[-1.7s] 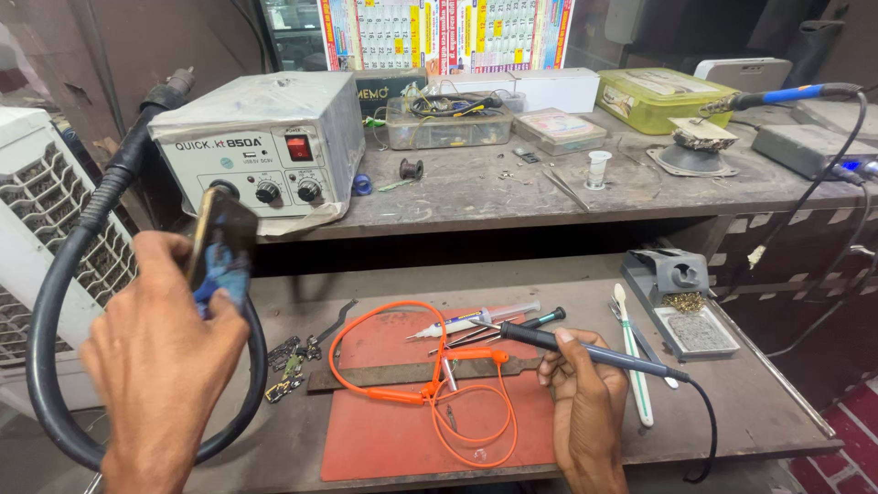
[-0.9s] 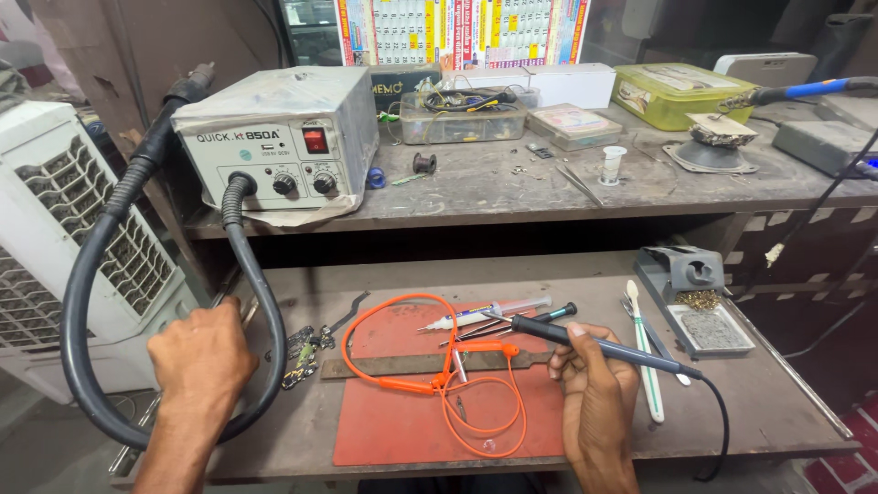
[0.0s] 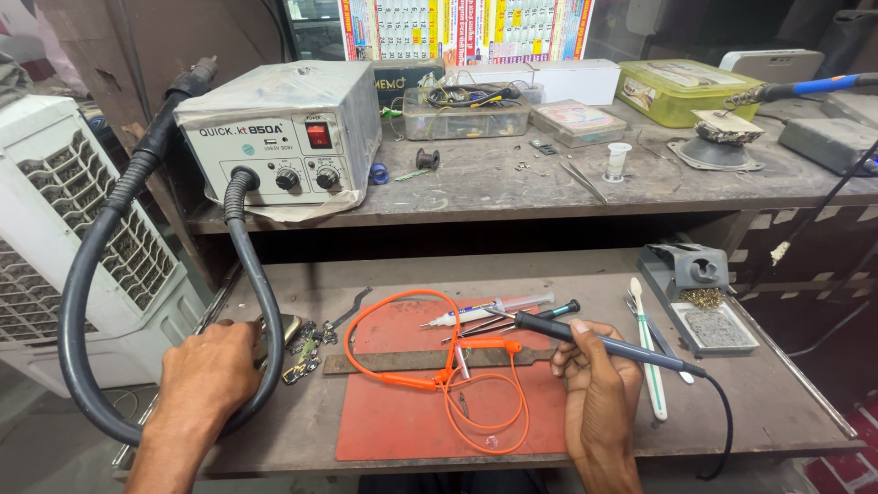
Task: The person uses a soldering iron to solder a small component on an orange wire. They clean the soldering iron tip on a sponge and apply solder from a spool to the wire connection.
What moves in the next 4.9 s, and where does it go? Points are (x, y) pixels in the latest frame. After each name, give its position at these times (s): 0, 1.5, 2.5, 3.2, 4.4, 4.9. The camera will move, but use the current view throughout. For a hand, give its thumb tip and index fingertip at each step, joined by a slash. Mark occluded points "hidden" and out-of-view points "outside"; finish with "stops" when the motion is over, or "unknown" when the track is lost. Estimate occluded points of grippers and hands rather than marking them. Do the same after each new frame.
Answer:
smartphone: (272, 333) (234, 378) stops
grey-blue soldering iron: (606, 344) (602, 347) (590, 346) (605, 356) (579, 360) (565, 363)
orange wired neckband earphones: (446, 370) (460, 366) (450, 371) (456, 349) (446, 371) (441, 372)
left hand: (250, 362)/(247, 347) (463, 341)/(453, 338) (471, 376)/(455, 350) (470, 368)/(455, 358) (438, 363)/(435, 359) (430, 359)/(431, 357)
right hand: (581, 325)/(574, 330) (568, 332)/(564, 330) (554, 328)/(555, 338) (581, 333)/(576, 344) (545, 342)/(545, 350) (529, 349)/(532, 357)

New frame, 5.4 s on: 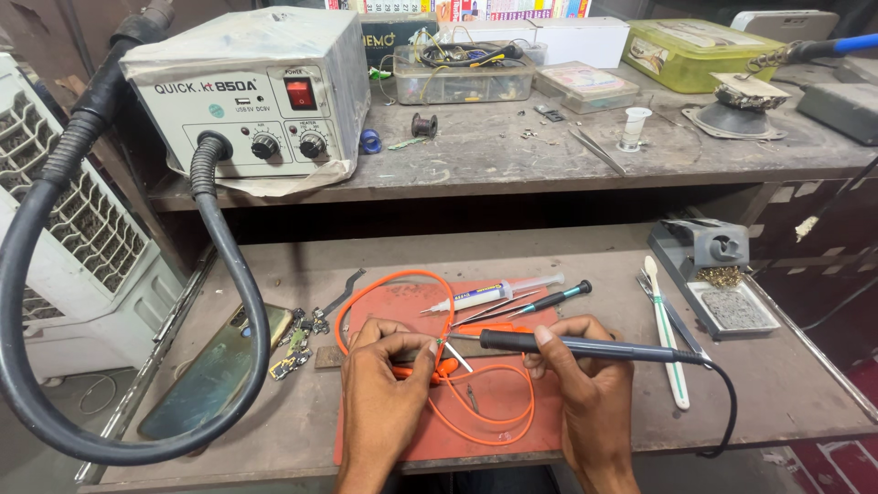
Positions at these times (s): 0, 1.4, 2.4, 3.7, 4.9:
grey-blue soldering iron: (582, 347) (582, 357) (578, 361) stops
right hand: (541, 333)/(540, 344) (549, 345)/(551, 349) (544, 351)/(547, 352) (539, 352)/(546, 350) (541, 357)/(548, 352)

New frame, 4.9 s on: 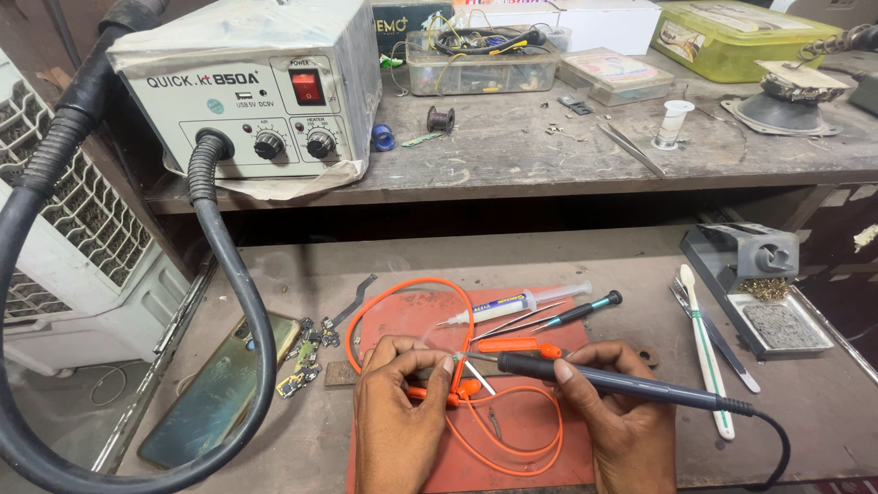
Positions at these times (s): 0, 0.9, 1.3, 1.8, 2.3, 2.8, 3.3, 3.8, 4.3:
grey-blue soldering iron: (604, 381) (617, 379) (597, 369) (525, 369) (506, 365) (516, 365) (524, 362) (539, 359) (541, 358)
orange wired neckband earphones: (458, 377) (459, 377) (460, 378) (462, 386) (461, 390) stops
left hand: (449, 366)/(449, 358) (448, 366)/(448, 362) (449, 369)/(449, 358) (450, 372)/(450, 364) (450, 371)/(452, 364) (457, 372)/(454, 352) (480, 361)/(480, 342) stops
right hand: (564, 370)/(572, 364) (581, 358)/(579, 348) (564, 346)/(548, 326) (489, 379)/(485, 345) (474, 370)/(471, 337) (483, 362)/(483, 336) (491, 360)/(489, 333) (498, 357)/(502, 327) (508, 354)/(503, 323)

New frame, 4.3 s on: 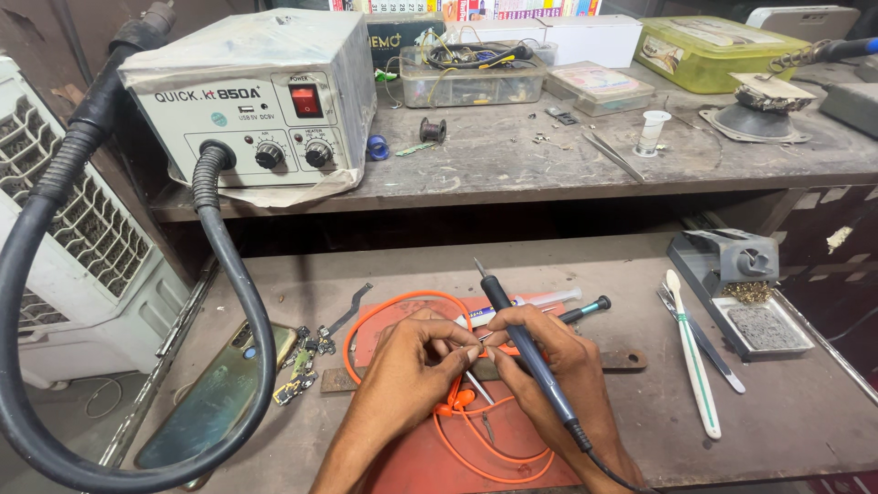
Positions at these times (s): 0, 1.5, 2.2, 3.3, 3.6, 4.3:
grey-blue soldering iron: (531, 357) (725, 272) (720, 164) (705, 144) (703, 147) (705, 151)
orange wired neckband earphones: (454, 387) (435, 363) stops
left hand: (472, 354)/(473, 347) (632, 240)/(625, 236) (654, 139)/(643, 107) (635, 148)/(651, 95) (647, 145)/(655, 113) (640, 141)/(645, 112)
right hand: (499, 353)/(493, 323) (663, 244)/(691, 214) (673, 156)/(696, 123) (651, 147)/(689, 106) (659, 145)/(685, 109) (660, 146)/(684, 111)

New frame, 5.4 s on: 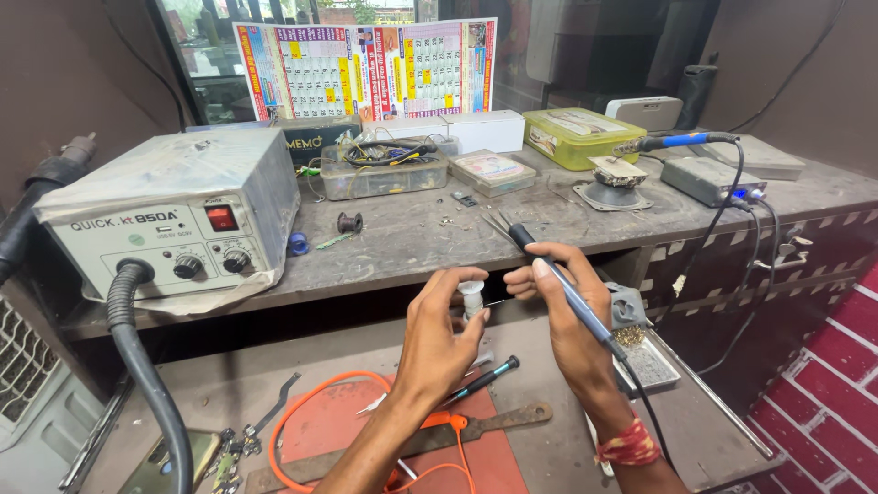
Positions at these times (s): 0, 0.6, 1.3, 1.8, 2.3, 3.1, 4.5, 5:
grey-blue soldering iron: (565, 292) (563, 357) (552, 375) (553, 382) (562, 388) (592, 391) (602, 395) (603, 395)
white solder spool: (472, 301) (457, 341) (447, 348) (443, 350) (443, 355) (443, 359) stops
left hand: (486, 311)/(486, 273) (474, 350)/(474, 315) (460, 356)/(460, 321) (455, 360)/(457, 324) (456, 365)/(457, 328) (461, 367)/(457, 333) (458, 371)/(457, 340) (461, 374)/(458, 345)
right hand: (540, 265)/(529, 250) (541, 335)/(536, 319) (526, 353)/(524, 338) (524, 358)/(524, 344) (531, 365)/(532, 350) (551, 374)/(554, 363) (562, 376)/(560, 385) (563, 377)/(562, 390)

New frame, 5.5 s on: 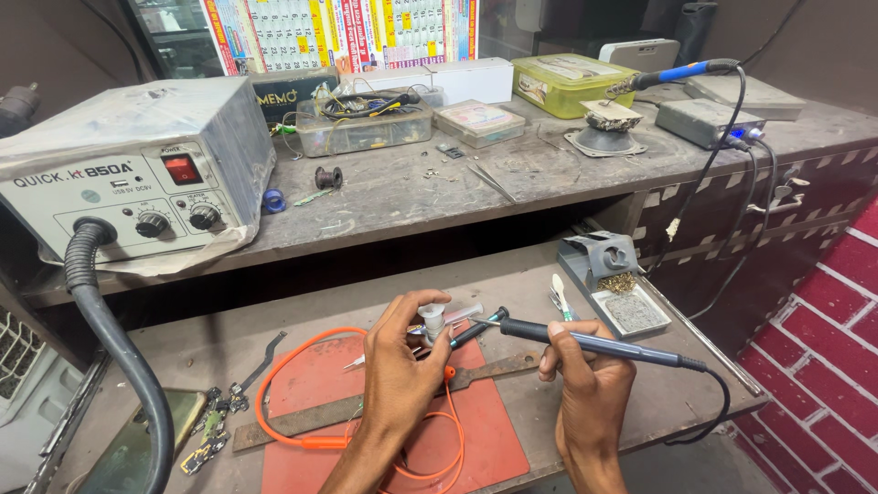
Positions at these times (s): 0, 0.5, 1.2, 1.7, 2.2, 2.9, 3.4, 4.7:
grey-blue soldering iron: (593, 344) (599, 342) (613, 346) (637, 349) (664, 347) (725, 323) (704, 315) (693, 313)
white solder spool: (432, 321) (434, 321) (447, 322) (475, 343) (470, 344) (462, 346) stops
left hand: (450, 328)/(448, 299) (449, 330)/(446, 298) (468, 329)/(460, 298) (483, 356)/(482, 324) (505, 340)/(495, 307) (596, 295)/(611, 257) (590, 295)/(620, 265) (589, 303)/(617, 267)
right hand: (554, 328)/(553, 341) (569, 324)/(562, 340) (582, 326)/(576, 342) (599, 324)/(595, 340) (626, 321)/(621, 335) (688, 294)/(687, 302) (667, 296)/(669, 297) (660, 296)/(665, 295)

